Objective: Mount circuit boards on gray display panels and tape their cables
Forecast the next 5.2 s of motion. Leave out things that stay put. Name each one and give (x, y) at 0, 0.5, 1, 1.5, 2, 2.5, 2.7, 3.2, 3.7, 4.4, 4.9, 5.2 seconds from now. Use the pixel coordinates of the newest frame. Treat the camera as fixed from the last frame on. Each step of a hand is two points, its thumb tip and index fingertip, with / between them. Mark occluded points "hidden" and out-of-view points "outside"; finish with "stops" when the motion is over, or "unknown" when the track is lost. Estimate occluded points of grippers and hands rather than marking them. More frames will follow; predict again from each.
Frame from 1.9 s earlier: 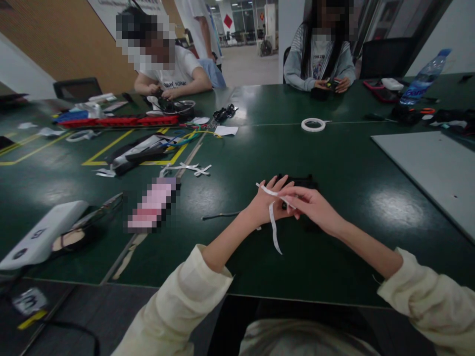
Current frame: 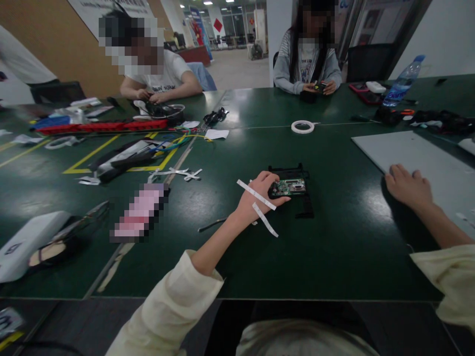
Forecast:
green circuit board in black bracket with cables: (291, 187) (294, 187) (291, 186) (291, 193) (289, 195) (294, 198) (294, 197) (293, 197) (296, 196) (295, 193) (297, 190) (299, 191)
gray display panel: (429, 173) (418, 179) (380, 200) (327, 214) (312, 208) (316, 203) stops
white tape strip: (256, 195) (257, 196) (258, 196) (260, 201) (264, 204) (269, 205) (266, 203) (244, 187) (254, 195) stops
white tape strip: (265, 221) (266, 221) (267, 222) (263, 230) (264, 233) (267, 236) (264, 234) (249, 212) (253, 221) (255, 224) stops
left hand: (288, 199)/(280, 182) (289, 200)/(281, 183) (289, 200)/(281, 182) (291, 205)/(284, 186) (293, 209)/(286, 190) (295, 212)/(289, 191) (295, 209)/(290, 188) (269, 182)/(267, 173) (277, 193)/(281, 182) (286, 203)/(278, 175) (283, 198)/(275, 172) (283, 196)/(280, 175)
right hand: (388, 176)/(391, 170) (367, 186)/(369, 171) (340, 227)/(332, 201) (311, 260)/(291, 242) (323, 261)/(309, 256) (320, 254)/(309, 249) (320, 251)/(308, 244) (311, 237)/(301, 216) (317, 232)/(308, 217) (315, 228)/(306, 215) (319, 225)/(311, 213) (322, 225)/(312, 212)

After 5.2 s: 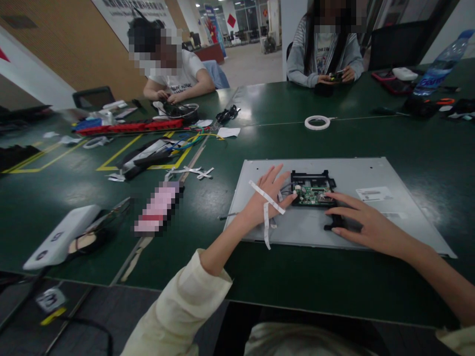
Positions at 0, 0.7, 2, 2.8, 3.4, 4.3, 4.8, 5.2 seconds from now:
white tape strip: (267, 198) (262, 192) hidden (262, 196) (332, 175) (327, 176) stops
white tape strip: (266, 225) (265, 220) hidden (264, 220) (268, 217) (290, 194) stops
left hand: (295, 197)/(292, 175) (280, 193)/(285, 188) unknown
right hand: (338, 231)/(327, 216) (338, 231)/(326, 215) (338, 233)/(326, 213) (281, 211)/(276, 210) (345, 183)/(338, 180) (345, 187)/(337, 186) (341, 188)/(337, 189) (340, 189)/(338, 189)

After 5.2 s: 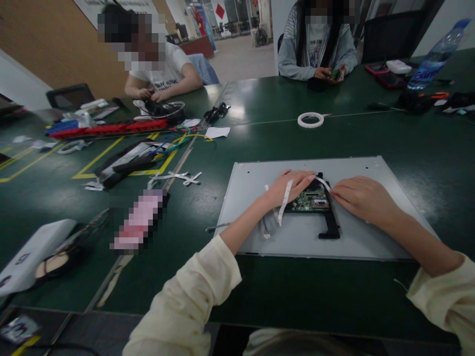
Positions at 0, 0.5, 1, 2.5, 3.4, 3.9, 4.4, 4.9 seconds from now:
white tape strip: (284, 202) (285, 201) (285, 202) (355, 231) (339, 210) (334, 218) stops
left hand: (312, 178)/(316, 175) (313, 178)/(317, 174) (313, 179)/(317, 175) (338, 181)/(338, 190) (338, 213)/(337, 221) (323, 223)/(318, 235) (324, 226)/(317, 236) (330, 222)/(319, 230)
right hand: (336, 195)/(334, 195) (337, 196)/(331, 196) (340, 195)/(335, 196) (349, 188)/(341, 188) (345, 209)/(351, 219) (346, 219)/(352, 229) (349, 221)/(355, 230) (344, 222)/(356, 229)

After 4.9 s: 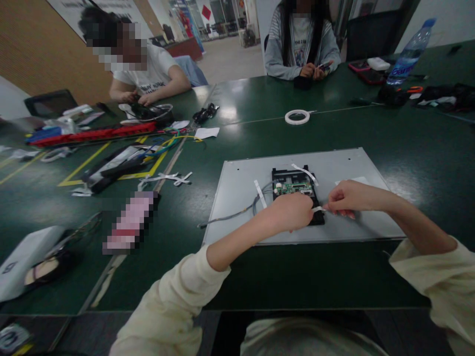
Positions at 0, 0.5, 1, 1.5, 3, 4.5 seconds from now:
green circuit board in black bracket with cables: (294, 186) (294, 186) (294, 186) (294, 186) (294, 186) (410, 163)
gray display panel: (304, 196) (304, 196) (304, 196) (304, 196) (305, 201) (406, 169)
left hand: (312, 211)/(303, 219) (314, 211)/(306, 217) (314, 211)/(306, 216) (311, 209)/(304, 213) (293, 243)/(294, 247) (308, 234)/(281, 238)
right hand: (325, 210)/(337, 216) (327, 210)/(338, 216) (326, 210)/(340, 216) (324, 210)/(343, 215) (310, 248)/(285, 216) (380, 190)/(393, 172)

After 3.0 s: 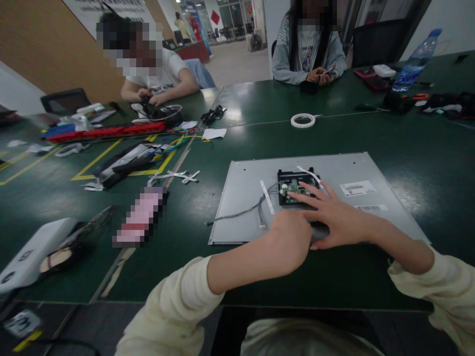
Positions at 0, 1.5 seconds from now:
green circuit board in black bracket with cables: (298, 191) (414, 167)
gray display panel: (310, 200) (410, 172)
left hand: (298, 240)/(298, 245) (313, 232)/(285, 236)
right hand: (314, 247)/(290, 214) (384, 193)/(397, 176)

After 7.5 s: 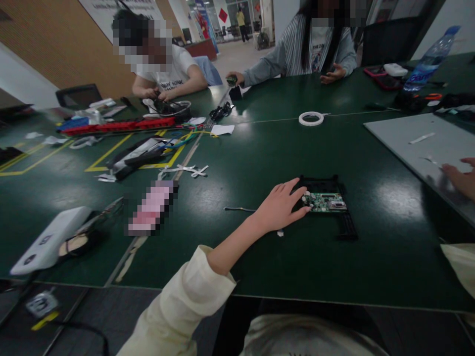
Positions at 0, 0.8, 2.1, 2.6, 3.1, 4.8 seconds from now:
white tape strip: (433, 161) (363, 154) (289, 209) (287, 209) (284, 210) (284, 213)
white tape strip: (422, 138) (422, 138) (422, 138) (408, 134) (399, 131) (274, 226)

